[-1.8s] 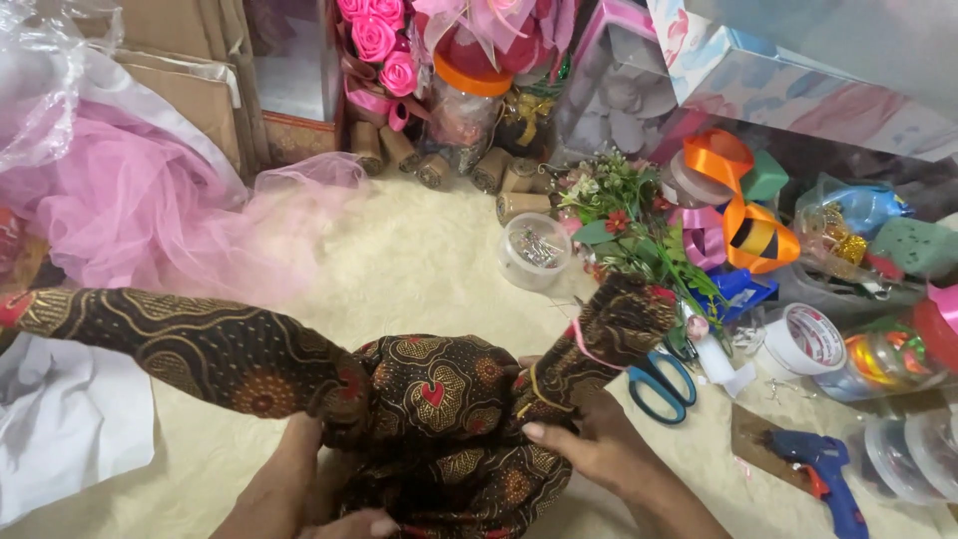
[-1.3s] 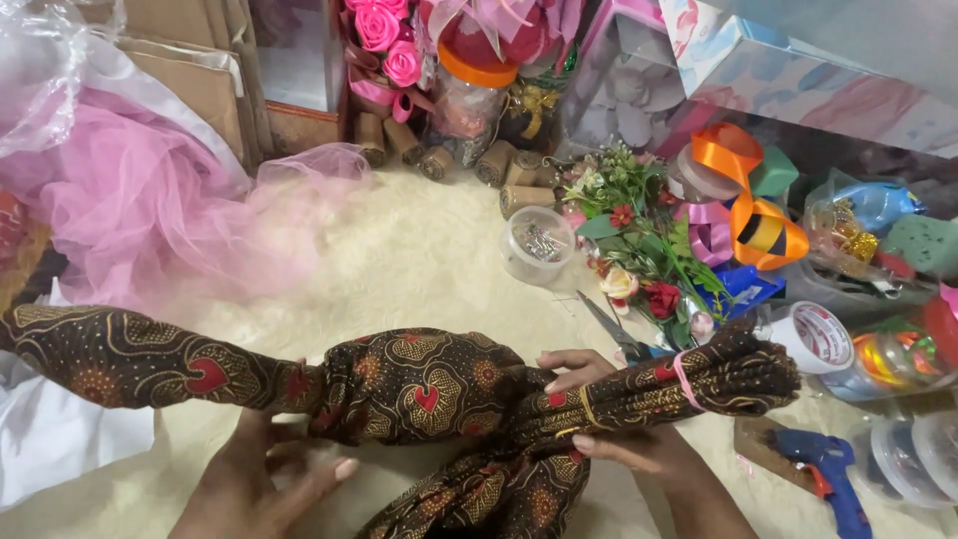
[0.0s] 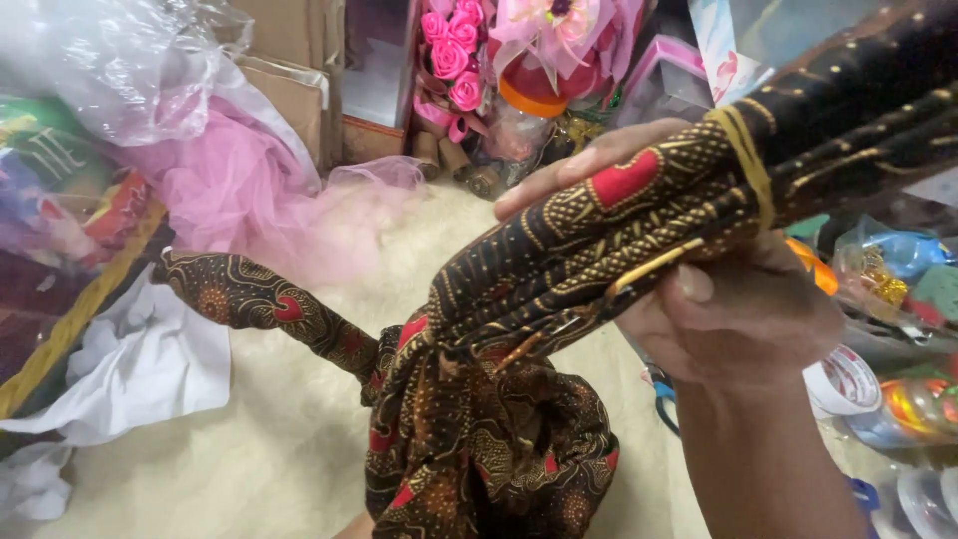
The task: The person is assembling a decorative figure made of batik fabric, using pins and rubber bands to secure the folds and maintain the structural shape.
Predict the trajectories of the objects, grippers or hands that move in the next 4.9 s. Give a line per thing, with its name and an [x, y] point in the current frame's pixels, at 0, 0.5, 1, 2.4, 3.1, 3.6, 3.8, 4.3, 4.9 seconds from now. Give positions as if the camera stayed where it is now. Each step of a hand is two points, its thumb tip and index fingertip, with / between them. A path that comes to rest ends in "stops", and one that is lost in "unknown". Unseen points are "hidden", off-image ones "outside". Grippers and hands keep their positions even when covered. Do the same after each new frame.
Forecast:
brown patterned batik fabric figure: [486, 427] [256, 474] [375, 389] [468, 373] [479, 377] [472, 376] [467, 378] [469, 385] [457, 376]
right hand: [670, 298]/[592, 169] [49, 435]/outside outside [502, 202]/[479, 202] [488, 284]/[487, 279] [473, 274]/[465, 277] [465, 275]/[463, 270] [464, 299]/[468, 326] [473, 438]/[482, 326]

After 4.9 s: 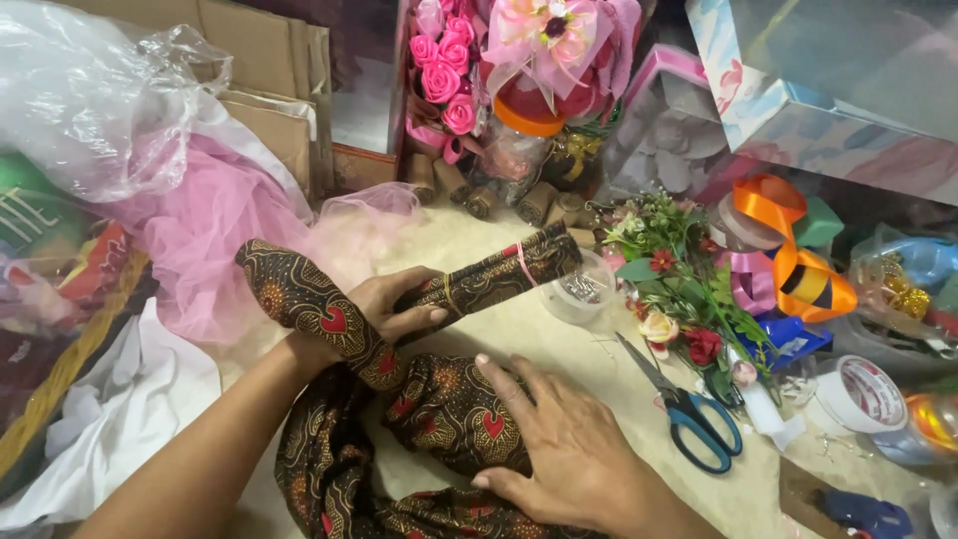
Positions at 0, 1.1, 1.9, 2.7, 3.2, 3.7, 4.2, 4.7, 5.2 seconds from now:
brown patterned batik fabric figure: [464, 412] [501, 426] [489, 429] [523, 457] [508, 477] [501, 475] [466, 482] [419, 496] [411, 501]
left hand: [440, 316]/[446, 293] [384, 188]/[402, 153] [347, 196]/[352, 167] [532, 260]/[546, 234] [549, 301]/[562, 279] [520, 328]/[509, 277] [449, 324]/[424, 285] [363, 450]/[331, 467] [290, 382]/[306, 419]
right hand: [484, 477]/[487, 357] [567, 483]/[513, 390] [461, 422]/[474, 403] outside/[387, 532] [603, 412]/[596, 416] [566, 455]/[551, 432] [530, 454]/[518, 434] outside/[392, 465] [426, 514]/[412, 471]

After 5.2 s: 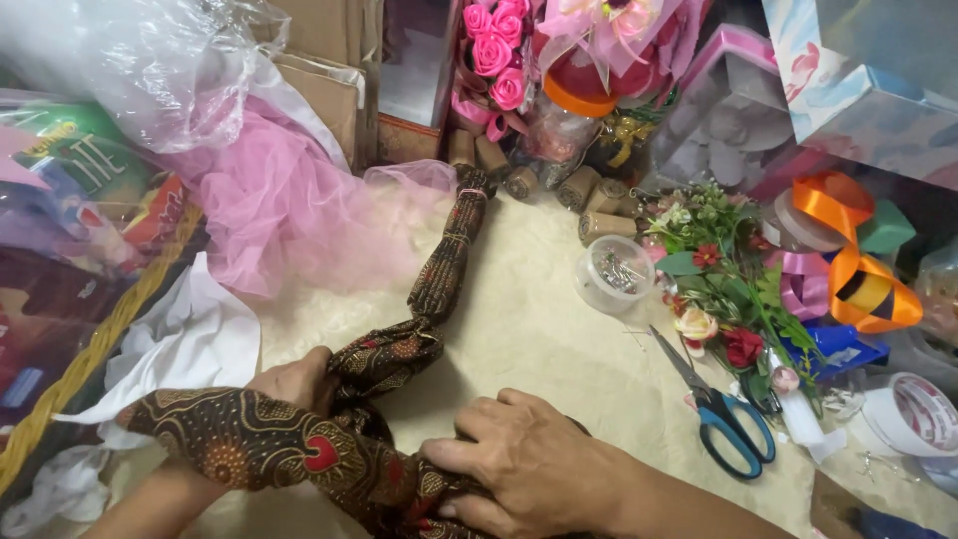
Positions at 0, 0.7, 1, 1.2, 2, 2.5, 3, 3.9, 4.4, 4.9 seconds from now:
brown patterned batik fabric figure: [434, 487] [443, 450] [445, 457] [472, 460] [505, 459] [496, 461] [503, 457] [463, 471] stops
left hand: [322, 354]/[334, 393] [295, 395]/[293, 367] outside/[425, 524] outside/[463, 513] outside/[470, 538] outside/[375, 514] outside [407, 475]/[379, 452] [330, 463]/[269, 457] [340, 385]/[351, 379]
right hand: [453, 504]/[441, 459] [467, 459]/[457, 412] [457, 457]/[454, 402] [490, 471]/[464, 400] outside outside [542, 538]/[562, 413] [530, 501]/[509, 449] [528, 493]/[506, 454] [511, 504]/[500, 484]

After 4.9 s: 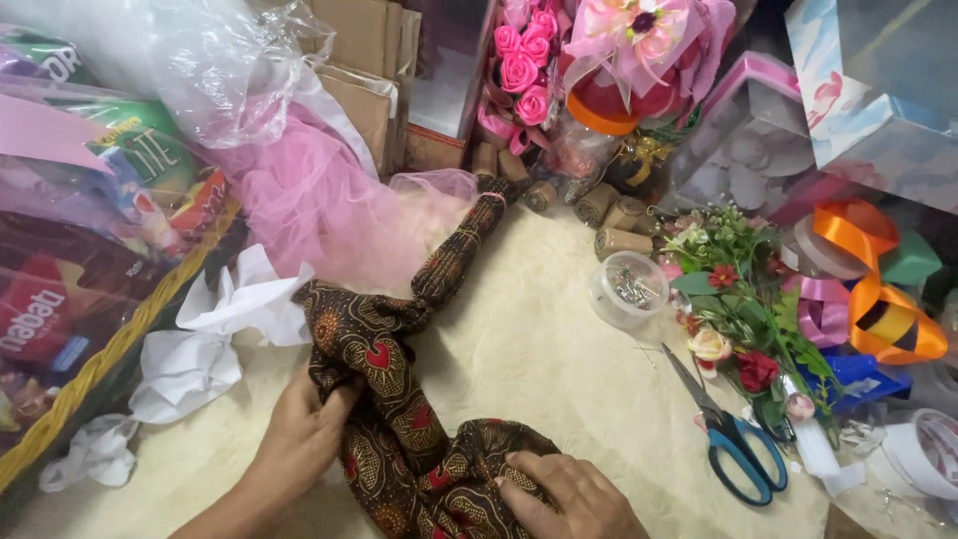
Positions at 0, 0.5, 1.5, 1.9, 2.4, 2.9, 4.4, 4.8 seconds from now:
brown patterned batik fabric figure: [472, 472] [473, 465] [458, 464] [455, 425] [447, 419] [449, 417] [503, 423] [502, 427]
left hand: [358, 380]/[369, 376] [445, 408]/[451, 386] [485, 417]/[505, 397] [443, 384]/[473, 358] [417, 394]/[456, 358] [416, 402]/[463, 356] [426, 407]/[472, 340] [426, 397]/[483, 338]
right hand: [519, 509]/[508, 488] [509, 516]/[490, 498] [487, 476]/[469, 466] [513, 483]/[470, 400] [506, 480]/[472, 396] [450, 464]/[454, 375] [543, 260]/[566, 179] [726, 305]/[779, 261]

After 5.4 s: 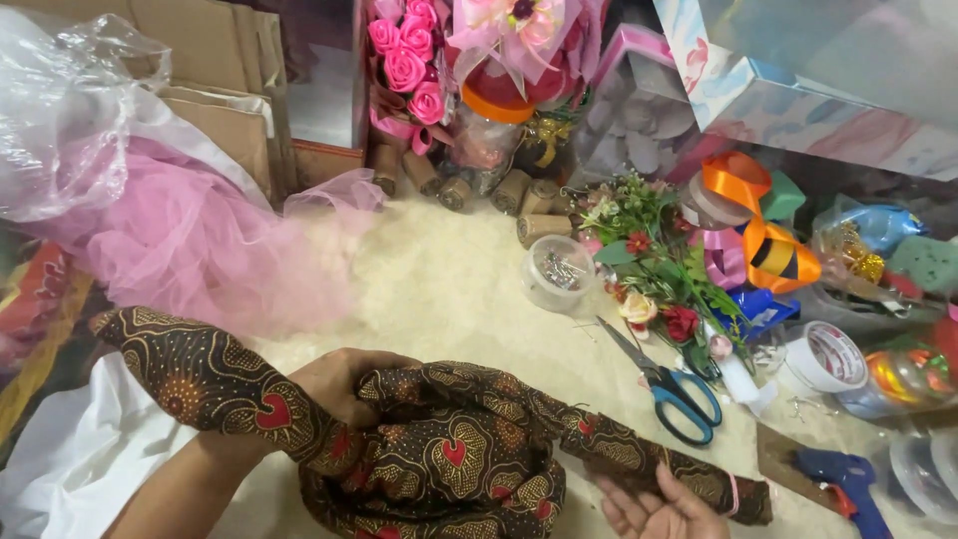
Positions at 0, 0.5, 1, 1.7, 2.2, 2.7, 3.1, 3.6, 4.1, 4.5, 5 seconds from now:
brown patterned batik fabric figure: [446, 457] [447, 454] [444, 459] [447, 466] [419, 454] [396, 455] [396, 454] [403, 448] [423, 471] [457, 476] [457, 477]
left hand: [380, 423]/[419, 370] [376, 428]/[417, 379] [388, 423]/[411, 383] [381, 410]/[387, 396] [375, 403]/[384, 395] [363, 396]/[364, 397] [359, 398]/[365, 395] [392, 381]/[392, 376] [449, 421]/[404, 407] [459, 441]/[420, 408] [438, 432]/[458, 400]
right hand: [666, 470]/[622, 459] [611, 487]/[624, 430] [636, 485]/[641, 495] [613, 499]/[605, 441] [461, 483]/[431, 427] [366, 530]/[377, 418] [395, 521]/[370, 433] [412, 483]/[395, 468] [389, 475]/[386, 467] [518, 347]/[501, 331] [526, 461]/[516, 438]

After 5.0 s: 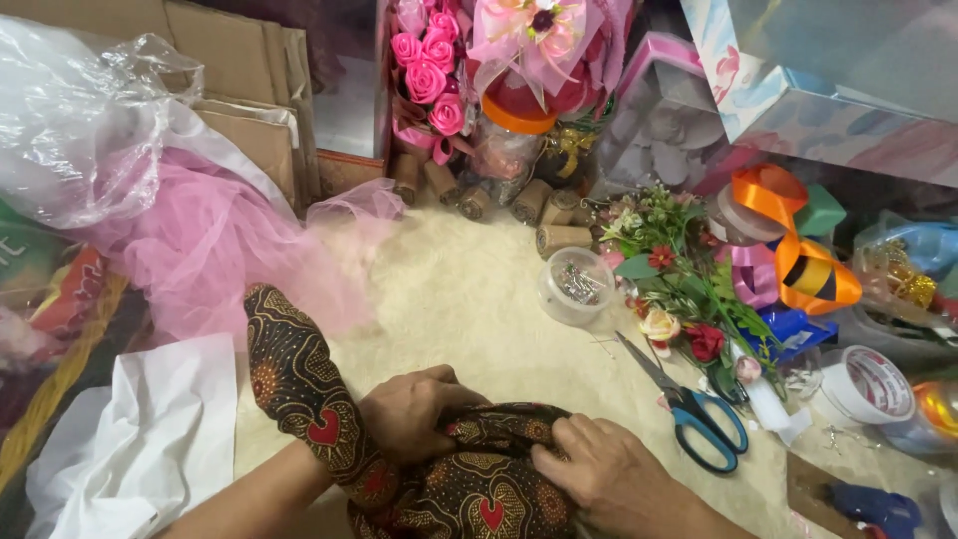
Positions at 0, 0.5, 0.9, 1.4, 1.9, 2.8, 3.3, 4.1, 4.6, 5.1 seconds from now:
brown patterned batik fabric figure: [479, 487] [475, 490] [476, 480] [469, 441] [464, 440] stops
left hand: [461, 439]/[482, 407] [411, 429]/[436, 423] outside/[511, 528] [489, 466]/[539, 411] [533, 504]/[529, 421] [532, 482]/[559, 438] [531, 483]/[561, 436] [544, 478]/[538, 431] [545, 478]/[543, 430] [547, 498]/[549, 450]
right hand: [550, 475]/[540, 451] [587, 488]/[569, 479] [572, 477]/[565, 401] [565, 425]/[581, 412] [600, 475]/[599, 426] outside/[655, 504] outside [651, 413]/[633, 391] [639, 412]/[641, 369] [645, 431]/[619, 381]

